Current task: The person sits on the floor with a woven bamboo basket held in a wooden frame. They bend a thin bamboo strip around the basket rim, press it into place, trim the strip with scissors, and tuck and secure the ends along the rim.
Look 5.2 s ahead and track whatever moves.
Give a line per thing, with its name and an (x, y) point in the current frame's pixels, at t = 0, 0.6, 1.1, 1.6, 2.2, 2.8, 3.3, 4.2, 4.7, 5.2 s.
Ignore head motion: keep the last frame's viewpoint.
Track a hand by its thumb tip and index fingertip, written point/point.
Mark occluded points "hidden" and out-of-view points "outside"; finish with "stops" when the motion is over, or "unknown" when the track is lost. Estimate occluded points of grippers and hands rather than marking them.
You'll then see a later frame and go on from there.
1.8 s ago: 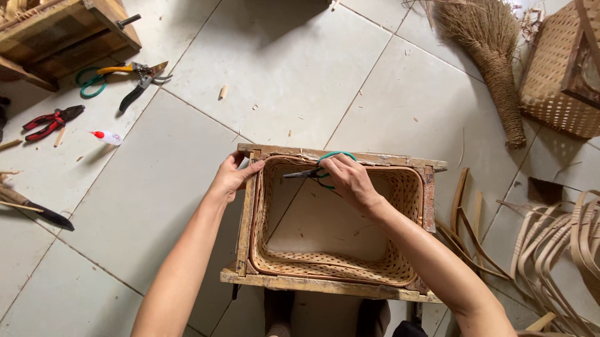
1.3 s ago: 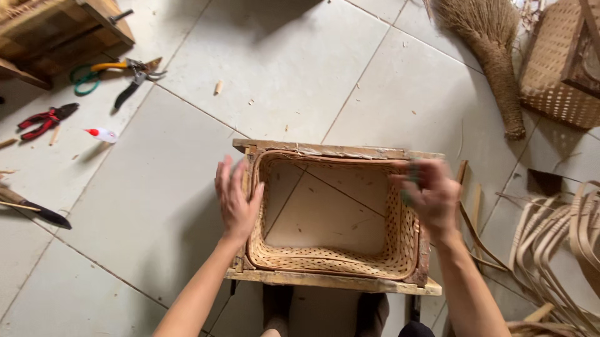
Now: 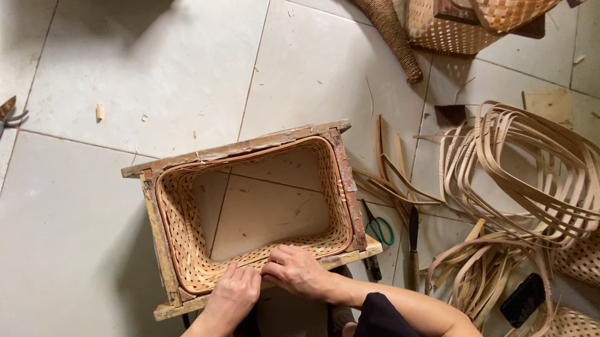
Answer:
wooden-handled knife: (413, 248) (413, 248) (413, 248) (418, 238) (359, 254) (282, 276) (278, 310) (336, 279) (335, 293) (409, 252)
left hand: (252, 283)/(251, 277) (254, 281)/(254, 275) (199, 320)/(204, 290) (192, 303)/(192, 287) (225, 286)/(217, 266) (232, 279)/(223, 260) (227, 278)/(219, 261) (264, 265)/(263, 258) (262, 266)/(261, 258) (279, 261)/(279, 255)
right hand: (267, 278)/(267, 271) (268, 275)/(269, 269) (315, 241)/(311, 232) (405, 228)/(420, 221) (423, 199)/(404, 174) (240, 273)/(239, 255) (237, 289)/(234, 261) (289, 269)/(281, 248) (294, 277)/(282, 250) (380, 223)/(386, 221)

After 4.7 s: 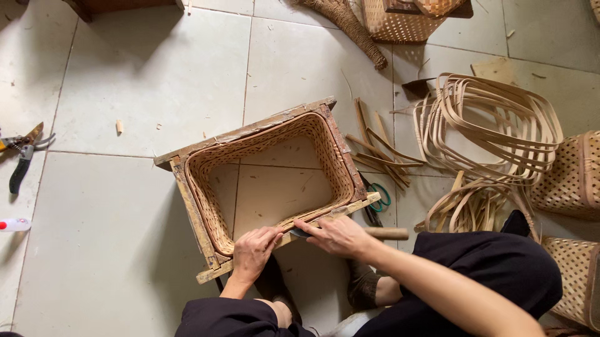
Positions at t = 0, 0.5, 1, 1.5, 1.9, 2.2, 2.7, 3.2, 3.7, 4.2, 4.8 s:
wooden-handled knife: (349, 233) (402, 189) (395, 224) (401, 229) (404, 236) stops
thin bamboo rim hoop: hidden hidden hidden hidden hidden (503, 115) (517, 77) (300, 165) (281, 166) (281, 169) (274, 175)
left hand: (281, 235)/(279, 230) (295, 229)/(294, 224) (294, 230)/(292, 226) (284, 233)/(285, 228) (281, 263)/(284, 260) (283, 269)/(287, 268) (274, 270)/(282, 266) (242, 239)/(238, 225) (258, 255)/(239, 241) (259, 262)/(241, 244) (256, 267)/(239, 249)
right hand: (311, 241)/(296, 219) (375, 182)/(380, 181) (364, 198)/(368, 208) (382, 200)/(383, 202) (401, 192)/(396, 194) (486, 134)/(483, 112) (464, 116)/(467, 112) (289, 234)/(272, 228) (279, 237)/(266, 232) (273, 237)/(268, 235) (331, 120)/(339, 116)

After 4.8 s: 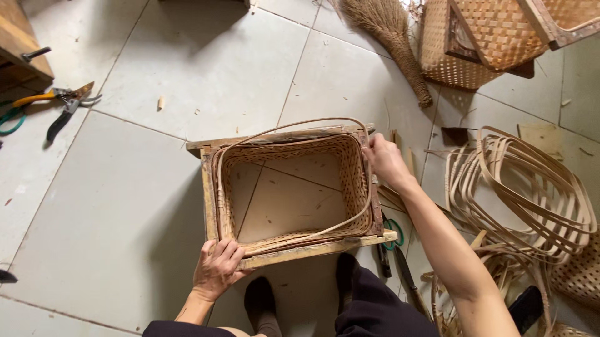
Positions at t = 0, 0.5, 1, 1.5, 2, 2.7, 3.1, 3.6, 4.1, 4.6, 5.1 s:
thin bamboo rim hoop: (294, 185) (288, 185) (286, 187) (285, 186) (287, 187) (287, 188) (291, 187) (295, 183) (294, 184) (286, 200) (288, 202)
left hand: (253, 273)/(241, 250) (249, 274)/(237, 253) (247, 272)/(235, 251) (247, 270)/(234, 248) (251, 271)/(235, 249) (250, 268)/(236, 246) (254, 263)/(240, 240) (260, 257)/(244, 238) (265, 260)/(248, 241) (261, 280)/(245, 264) (259, 289)/(245, 270)
right hand: (364, 145)/(373, 143) (360, 152)/(359, 147) (354, 220)/(355, 190) (347, 253)/(341, 227) (315, 243)/(314, 241) (364, 240)/(359, 227) (363, 232)/(358, 225) (364, 231)/(358, 222) (361, 232)/(362, 221) (368, 263)/(358, 231) (277, 149)/(273, 140)

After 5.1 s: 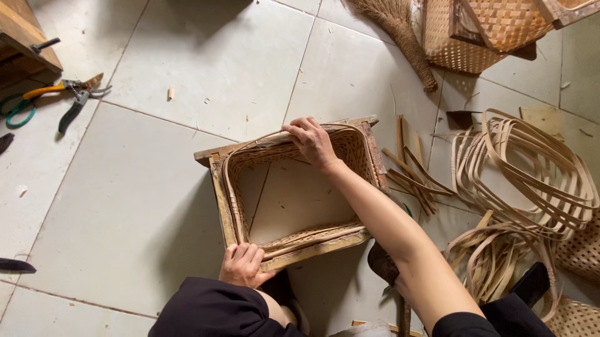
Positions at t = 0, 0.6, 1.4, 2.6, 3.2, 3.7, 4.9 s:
left hand: (274, 273)/(261, 255) (226, 182)/(216, 183) (228, 185)/(210, 190) (294, 172)/(300, 168) (297, 173)/(303, 171) stops
right hand: (288, 135)/(283, 127) (293, 160)/(293, 158) (297, 171)/(297, 169) (223, 206)/(233, 189) (223, 197)/(230, 185) (220, 198)/(231, 186) (225, 193)/(228, 191)

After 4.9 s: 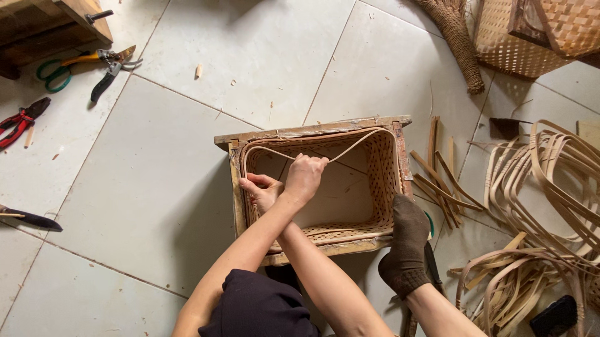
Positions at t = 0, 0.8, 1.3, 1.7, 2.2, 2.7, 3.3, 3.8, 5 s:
thin bamboo rim hoop: (321, 190) (312, 188) (311, 187) (307, 189) (305, 186) (312, 181) (312, 195) (321, 198) (319, 199)
left hand: (320, 163)/(325, 163) (315, 148)/(322, 145) (319, 153)/(320, 150) (318, 169)/(313, 169) (317, 159)/(313, 157) (320, 153)/(316, 151) (317, 170)/(315, 130) (340, 165)/(320, 128) (337, 162)/(322, 129)
right hand: (242, 178)/(245, 177) (391, 176)/(401, 164) (392, 176)/(398, 164) (391, 165)/(394, 161) (391, 164)/(398, 161) (433, 204)/(426, 190) (348, 257)/(350, 245) (301, 264)/(309, 254) (298, 247)/(306, 237)

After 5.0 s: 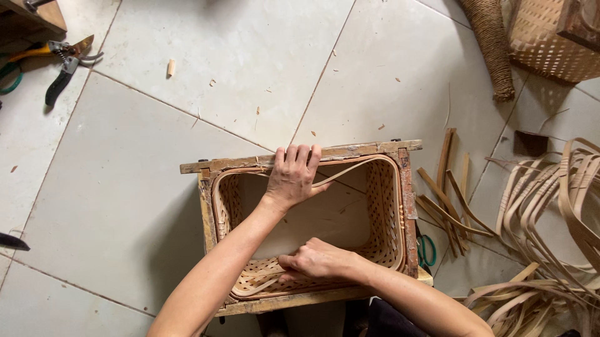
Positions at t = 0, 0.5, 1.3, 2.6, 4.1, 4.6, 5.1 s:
thin bamboo rim hoop: (307, 226) (304, 226) (310, 225) (268, 191) (286, 232) (286, 225) (287, 220)
short flat bamboo stick: hidden hidden hidden (445, 214) (350, 202) (337, 201) (318, 189)
left hand: (331, 182)/(314, 146) (326, 176)/(311, 149) (338, 173)/(312, 151) (278, 269)/(314, 242) (380, 261)/(386, 244) (373, 252)/(374, 246) (362, 231)/(360, 236)
right hand: (281, 279)/(291, 265) (282, 284)/(292, 270) (283, 287)/(295, 276) (456, 231)/(457, 229) (306, 151)/(310, 149) (297, 168)/(311, 165) (290, 155)/(286, 145)

